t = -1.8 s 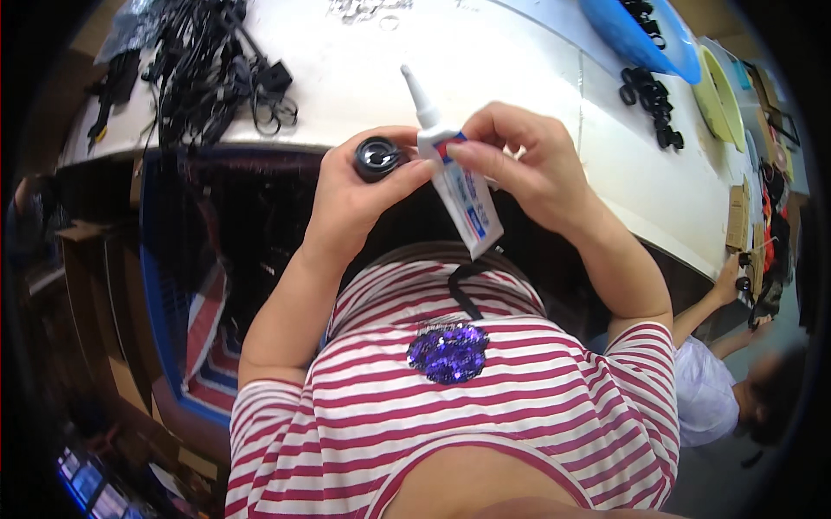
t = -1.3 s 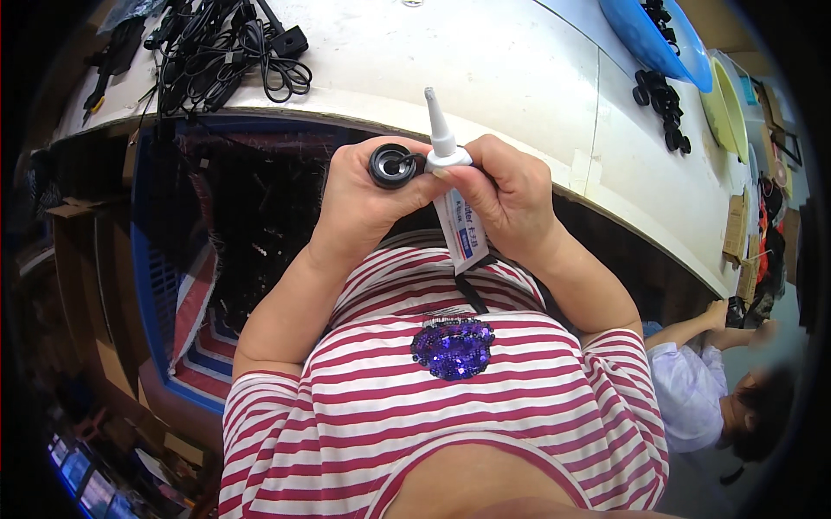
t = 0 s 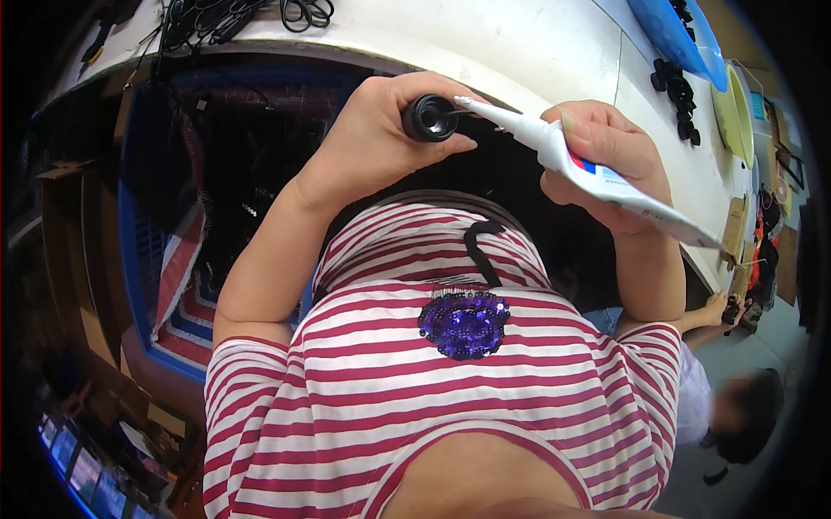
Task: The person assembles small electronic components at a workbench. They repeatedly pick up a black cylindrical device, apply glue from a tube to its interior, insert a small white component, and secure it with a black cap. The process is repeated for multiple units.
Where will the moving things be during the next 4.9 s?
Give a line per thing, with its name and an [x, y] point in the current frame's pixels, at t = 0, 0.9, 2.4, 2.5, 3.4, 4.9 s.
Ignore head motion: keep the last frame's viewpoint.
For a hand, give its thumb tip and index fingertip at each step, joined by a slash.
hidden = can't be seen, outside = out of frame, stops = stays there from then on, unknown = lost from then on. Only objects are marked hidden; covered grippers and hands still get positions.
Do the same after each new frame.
white glue tube: [597, 179] [575, 176] [594, 26] stops
black gooseneck lamp with cable: [430, 118] [428, 127] [404, 66] [405, 63] [417, 87] [424, 166]
left hand: [474, 151]/[482, 112] [473, 152]/[478, 122] [462, 82]/outside [465, 81]/outside [480, 105]/[474, 35] [436, 146]/[465, 160]
right hand: [561, 106]/[544, 146] [525, 115]/[509, 163] [405, 177]/[395, 156] [401, 173]/[393, 156] [405, 166]/[397, 151] [438, 199]/[431, 194]

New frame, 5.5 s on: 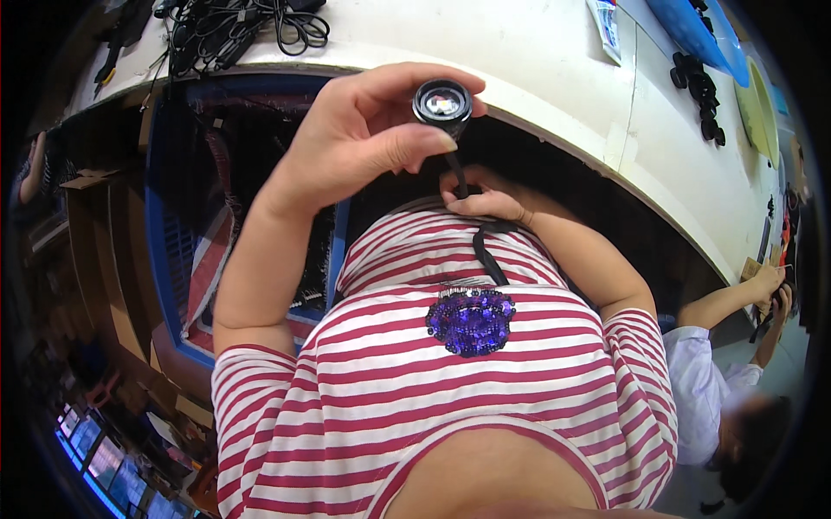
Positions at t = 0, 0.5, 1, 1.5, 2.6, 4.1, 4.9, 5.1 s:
black gooseneck lamp with cable: [441, 106] [408, 67] [320, 19] [375, 26] [517, 104] [514, 145] [509, 167] [513, 146]
small clear lens: hidden hidden hidden outside [490, 99] hidden hidden hidden
black ring cap: hidden hidden hidden hidden [672, 72] [542, 146] hidden hidden
left hand: [444, 140]/[471, 89] [422, 93]/[415, 36] [359, 74]/[382, 5] [379, 70]/[422, 43] [496, 140]/[506, 111] [510, 169]/[514, 140] [464, 167]/[462, 151] [455, 138]/[456, 124]
right hand: [453, 209]/[453, 203] [429, 186]/[436, 186] [455, 13]/outside outside [666, 75]/[669, 77] [533, 180]/[538, 119] [512, 194]/[509, 157] [493, 181]/[507, 144]

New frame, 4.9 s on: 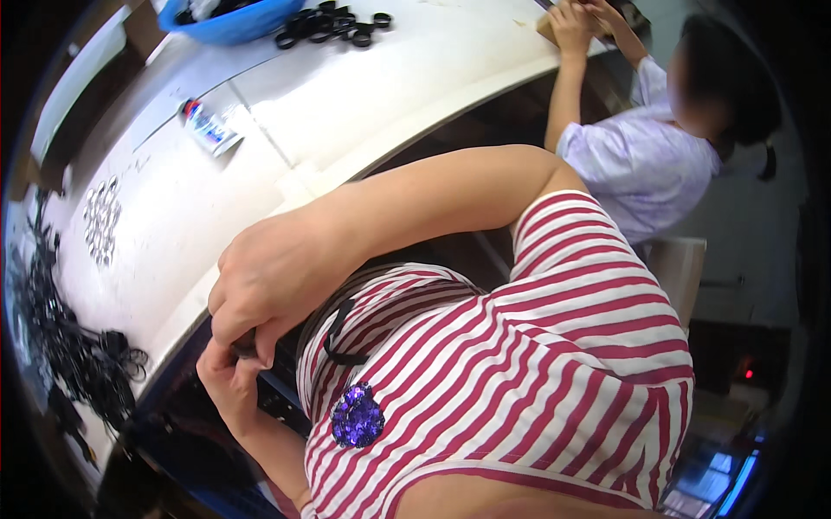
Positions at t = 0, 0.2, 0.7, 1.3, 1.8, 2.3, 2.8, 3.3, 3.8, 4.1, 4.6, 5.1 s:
black gooseneck lamp with cable: [244, 345] [223, 339] [213, 335] [197, 339] [470, 140] [497, 16] [499, 8] [497, 18] stops
black gooseneck lamp with cable: [97, 338] [97, 338] [97, 338] [97, 338] [97, 338] [97, 338] [97, 338] [97, 338] [85, 327] [60, 271] [72, 374] [112, 393]
left hand: [256, 344]/[250, 332] [236, 335]/[232, 321] [232, 337]/[232, 332] [195, 356]/[199, 326] [144, 406]/[131, 346] [176, 350]/[167, 310] [175, 347]/[167, 324] [72, 343]/[62, 340] [87, 380]/[85, 376] [82, 373]/[81, 370] [57, 387]/[49, 356] [80, 458]/[55, 362]
right hand: [267, 349]/[241, 336] [260, 348]/[244, 316] [249, 353]/[236, 311] [245, 372]/[223, 313] [232, 15]/[219, 126] unknown

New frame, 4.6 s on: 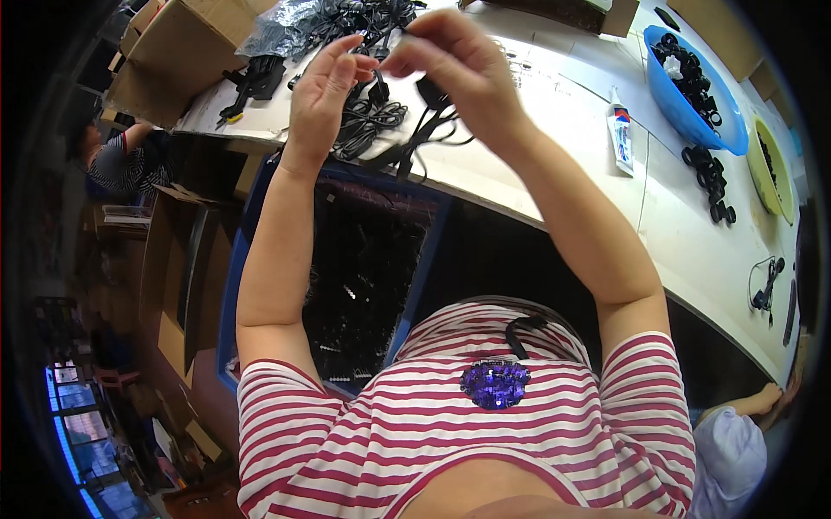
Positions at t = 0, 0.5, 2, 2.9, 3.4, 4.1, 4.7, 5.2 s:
black gooseneck lamp with cable: [426, 86] [444, 140] [560, 270] [561, 294] [555, 278] [556, 275] [553, 267] [552, 259]
left hand: [351, 62]/[364, 48] [322, 99]/[409, 60] [550, 288]/[557, 251] [531, 276]/[529, 274] [538, 269]/[542, 268] [544, 273]/[541, 274] [541, 260]/[542, 265] [538, 249]/[544, 255]
right hand: [409, 41]/[405, 40] [507, 226]/[504, 226] [559, 253]/[564, 245] [557, 280]/[555, 283] [560, 278]/[557, 270] [560, 282]/[562, 272] [556, 279]/[559, 265] [555, 280]/[556, 263]

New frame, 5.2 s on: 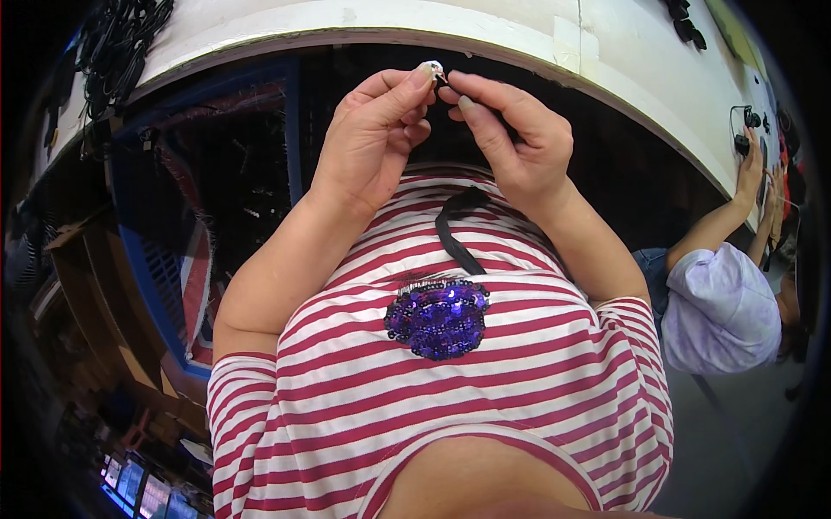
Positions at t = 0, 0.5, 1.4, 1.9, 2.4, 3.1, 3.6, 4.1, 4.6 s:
white glue tube: outside outside outside outside [433, 117] [431, 144] [421, 156] [424, 153] [463, 170]
black gooseneck lamp with cable: [443, 79] [431, 82] [376, 77] [400, 99] [326, 78] [342, 105] [337, 112] [335, 111] [319, 107]
left hand: [416, 72]/[429, 79] [408, 76]/[417, 85] [403, 88]/[403, 73] [440, 113]/[428, 98] [395, 77]/[393, 50] [415, 119]/[408, 89] [409, 127]/[399, 110] [409, 133]/[398, 109] [384, 138]/[380, 87]
right hand: [459, 112]/[452, 85] [460, 104]/[441, 80] [454, 109]/[441, 98] outside [435, 70]/[441, 69] [404, 105]/[433, 108] [395, 113]/[430, 117] [394, 113]/[431, 111] [400, 107]/[419, 160]

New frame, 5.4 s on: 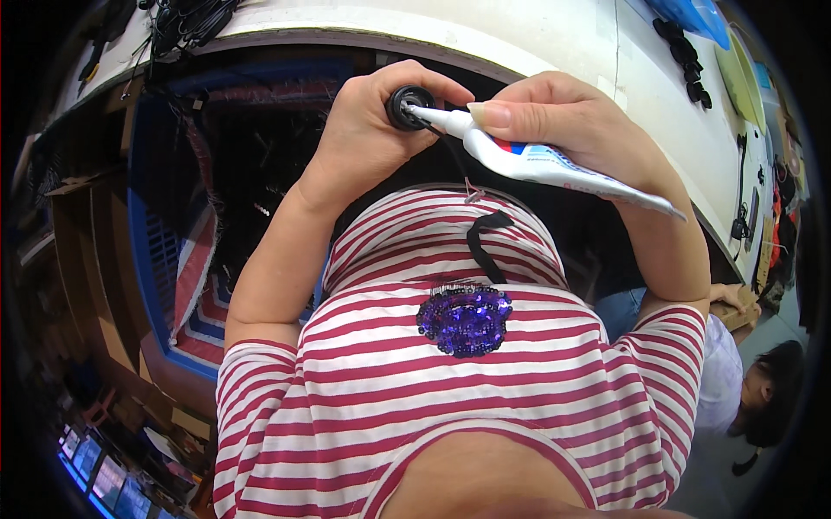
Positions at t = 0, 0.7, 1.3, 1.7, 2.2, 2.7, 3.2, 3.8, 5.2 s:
white glue tube: [545, 161] outside outside stops
black gooseneck lamp with cable: [410, 108] [444, 74] [366, 38] [393, 55] [429, 104] [355, 13] [342, 13] [418, 31] [483, 70]
small clear lens: hidden hidden hidden hidden hidden hidden outside outside [487, 68]
left hand: [453, 133]/[462, 101] [464, 106]/[471, 64] [408, 37]/outside [436, 60]/outside [474, 110]/[465, 46] [389, 32]/outside [346, 29]/outside [432, 50]/[438, 19] [496, 97]/[498, 77]
right hand: [473, 115]/[482, 155] outside [398, 167]/[383, 149] [398, 149]/[399, 154] [403, 167]/[401, 165] outside outside [486, 2]/outside [668, 79]/[672, 68]

